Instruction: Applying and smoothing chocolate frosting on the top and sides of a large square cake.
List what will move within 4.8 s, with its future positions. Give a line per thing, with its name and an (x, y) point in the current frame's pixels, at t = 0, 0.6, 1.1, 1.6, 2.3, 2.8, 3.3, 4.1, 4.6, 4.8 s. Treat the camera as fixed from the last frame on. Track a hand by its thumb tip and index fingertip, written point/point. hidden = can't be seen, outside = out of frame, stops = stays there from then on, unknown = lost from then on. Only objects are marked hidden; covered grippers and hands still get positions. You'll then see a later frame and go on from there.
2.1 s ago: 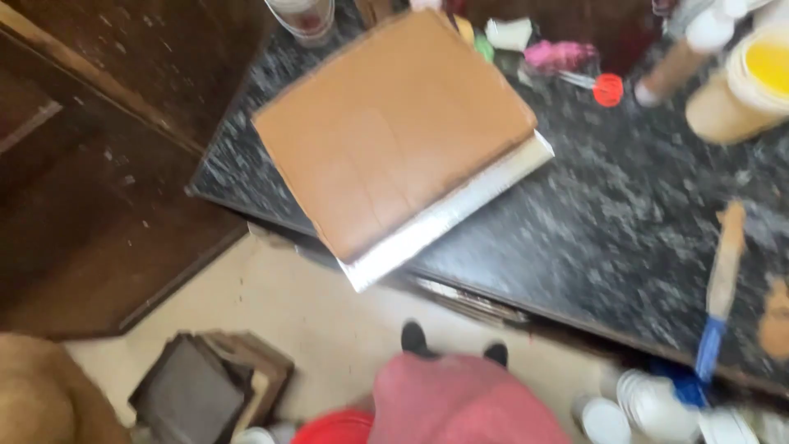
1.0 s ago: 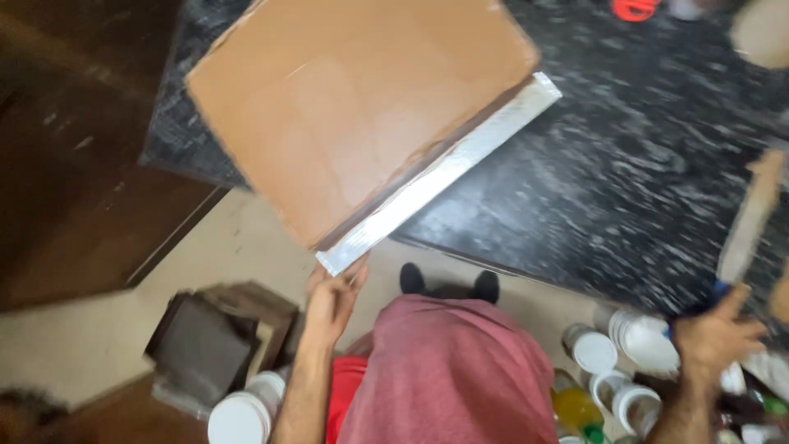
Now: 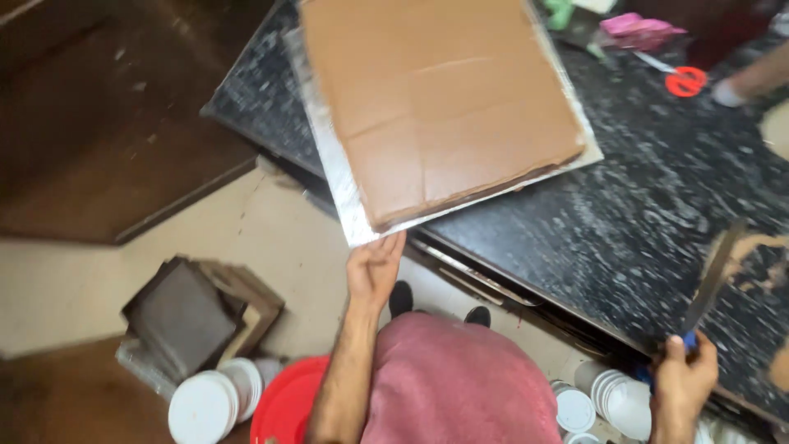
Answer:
square chocolate-frosted cake on silver board: (441, 105) (485, 107) (485, 107) (485, 107) (485, 107) (485, 107) (485, 107) (485, 107) (422, 112) (423, 114)
blue-handled palette knife: (706, 294) (690, 272) stops
long cake knife with black handle: hidden outside outside outside hidden hidden hidden (286, 248) (657, 164) (642, 151)
orange cloth rag: hidden hidden hidden hidden hidden hidden (369, 219) (208, 114) (272, 65) (272, 65)
left hand: (381, 255)/(379, 207) (358, 244)/(366, 221) unknown
right hand: (671, 338)/(681, 335) (613, 347)/(640, 328) outside outside (653, 296)/(656, 277) unknown

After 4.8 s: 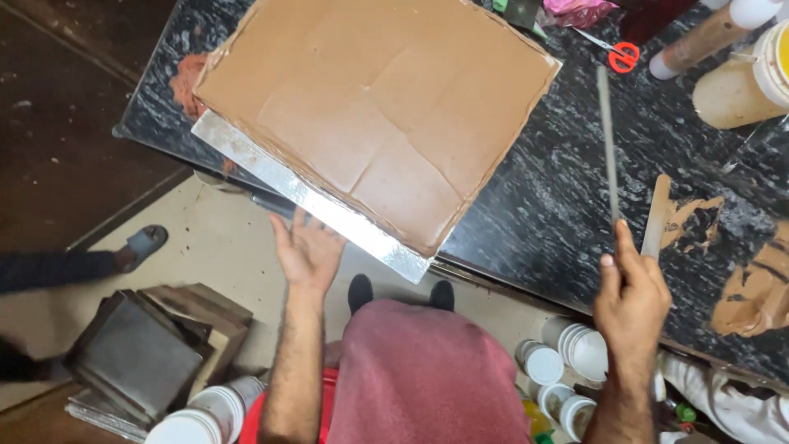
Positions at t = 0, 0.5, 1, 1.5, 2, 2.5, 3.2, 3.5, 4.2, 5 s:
square chocolate-frosted cake on silver board: (376, 117) (367, 118) (367, 119) (357, 122) (389, 124) (383, 127) (381, 128) (381, 126) (386, 133) (390, 128)
long cake knife with black handle: (610, 154) (580, 117) (516, 149) (431, 219) (603, 158) (574, 155) (409, 201) (551, 93) (503, 121) (422, 209)
left hand: (266, 215)/(312, 189) (277, 229)/(320, 202) (281, 227)/(326, 199) (307, 235)/(341, 208) (322, 289)/(321, 247) (338, 308)/(348, 262) (369, 319)/(380, 268) (358, 315)/(369, 267) (368, 318)/(379, 266) (428, 304)/(428, 260)
right hand: (607, 260)/(623, 224) (602, 197)/(606, 168) (560, 224)/(556, 195) (513, 279)/(500, 247) (616, 252)/(623, 220) (587, 236)/(591, 205) (475, 266)/(462, 235) (573, 175)/(574, 140) (545, 197)/(539, 165) (495, 285)/(480, 255)

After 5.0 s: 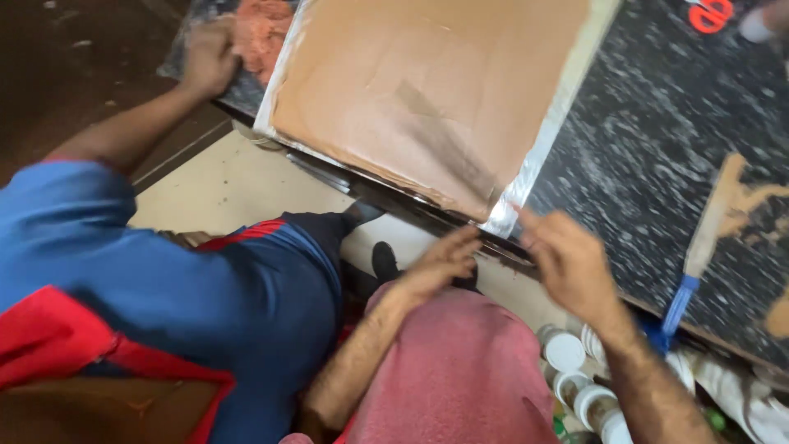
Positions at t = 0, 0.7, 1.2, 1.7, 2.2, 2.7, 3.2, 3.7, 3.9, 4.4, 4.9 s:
square chocolate-frosted cake on silver board: (432, 80) (446, 70) (438, 69) (434, 67) (431, 59) (434, 67) (439, 56) (434, 60) (431, 61) (432, 66) (422, 65)
long cake knife with black handle: (459, 158) (644, 115) (555, 118) (443, 173) (631, 35) (518, 84) (488, 117) (626, 29) (613, 31) (511, 71) (526, 78)
left hand: (456, 262)/(459, 219) (321, 206)/(375, 191) (344, 203)/(396, 196) (354, 209)/(407, 198) (348, 208)/(402, 196) (351, 208)/(404, 196) (377, 210)/(426, 196) (341, 205)/(391, 194) stops
right hand: (530, 243)/(517, 209) (645, 208)/(653, 174) (583, 210)/(582, 176) (501, 250)/(487, 217) (643, 131)/(650, 94) (565, 169)/(556, 133) (548, 205)/(534, 170) (647, 123)/(651, 85) (635, 122)/(636, 85) (559, 157)/(548, 121) (563, 182)/(554, 145)

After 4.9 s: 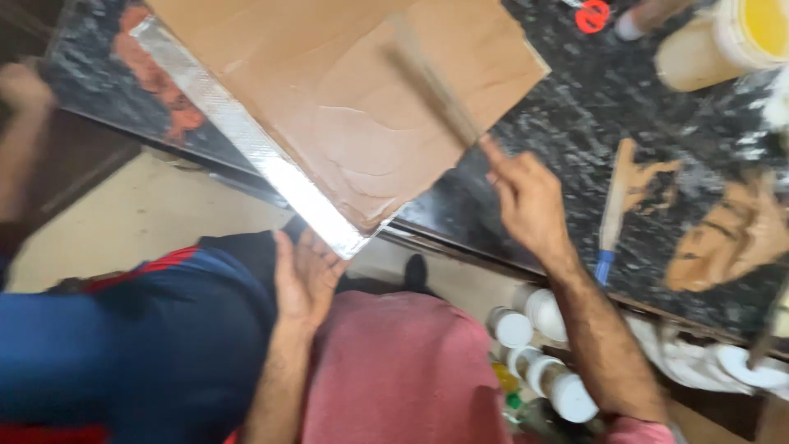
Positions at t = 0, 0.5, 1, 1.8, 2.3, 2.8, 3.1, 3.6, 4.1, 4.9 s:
square chocolate-frosted cake on silver board: (339, 80) (351, 83) (354, 88) (343, 77) (342, 71) (338, 70) (340, 72) (340, 68) (339, 73) (350, 92)
long cake knife with black handle: (441, 89) (499, 87) (392, 171) (548, 81) (467, 88) (549, 60) (476, 83) (353, 124) (515, 44) (345, 154)
left hand: (274, 233)/(330, 213) (282, 229)/(334, 210) (326, 230)/(360, 209) (307, 256)/(314, 217) (312, 265)/(318, 221) (310, 259)/(309, 214) (317, 262)/(319, 214) stops
right hand: (487, 185)/(475, 152) (535, 171)/(530, 138) (462, 237)/(443, 207) (563, 172)/(566, 139) (502, 177)/(495, 139) (561, 150)/(566, 116) (508, 174)/(503, 137) (431, 196)/(409, 168) (541, 133)/(540, 99) (411, 228)/(391, 198)

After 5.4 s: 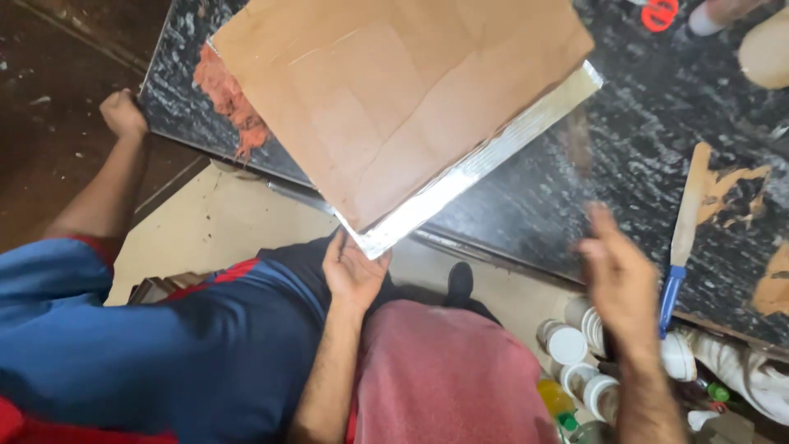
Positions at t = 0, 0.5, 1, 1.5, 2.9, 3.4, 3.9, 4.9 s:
square chocolate-frosted cake on silver board: (401, 86) (417, 89) (429, 116) (429, 118) (434, 126) (433, 127) (431, 124) (432, 142)
long cake knife with black handle: (579, 142) (618, 240) (732, 185) (627, 38) (561, 47) (516, 62) (472, 87) (408, 147)
left hand: (345, 234)/(366, 220) (349, 202)/(379, 182) (300, 220)/(345, 196) (284, 246)/(342, 213) (299, 251)/(338, 210) (300, 256)/(336, 213) (302, 259)/(336, 215) (308, 271)/(339, 223)
right hand: (581, 249)/(583, 215) (586, 305)/(605, 270) (685, 235)/(699, 219) (658, 156)/(667, 119) (616, 150)/(611, 115) (586, 162)/(574, 129) (554, 181)/(536, 149) (503, 233)/(477, 200)

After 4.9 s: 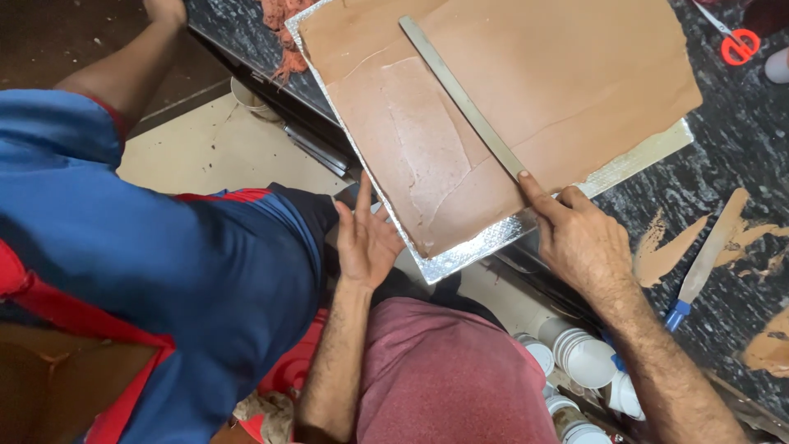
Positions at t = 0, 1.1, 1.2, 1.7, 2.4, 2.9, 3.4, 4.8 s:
square chocolate-frosted cake on silver board: (493, 105) (488, 124) (488, 116) (493, 99) (493, 100) (494, 100) (491, 105) (494, 123)
long cake knife with black handle: (467, 104) (372, 198) (368, 204) (612, 247) (693, 68) (669, 70) (624, 83) (487, 153)
left hand: (332, 205)/(369, 169) (320, 204)/(377, 171) (316, 203)/(379, 173) (322, 206)/(375, 169) (338, 205)/(384, 166) (336, 207)/(380, 171) (334, 210)/(378, 173) (330, 218)/(377, 177)
right hand: (540, 216)/(523, 177) (464, 290)/(446, 252) (478, 308)/(464, 268) (586, 324)/(601, 290) (702, 177)/(712, 148) (688, 180)/(691, 148) (657, 191)/(654, 160) (556, 250)/(540, 214)

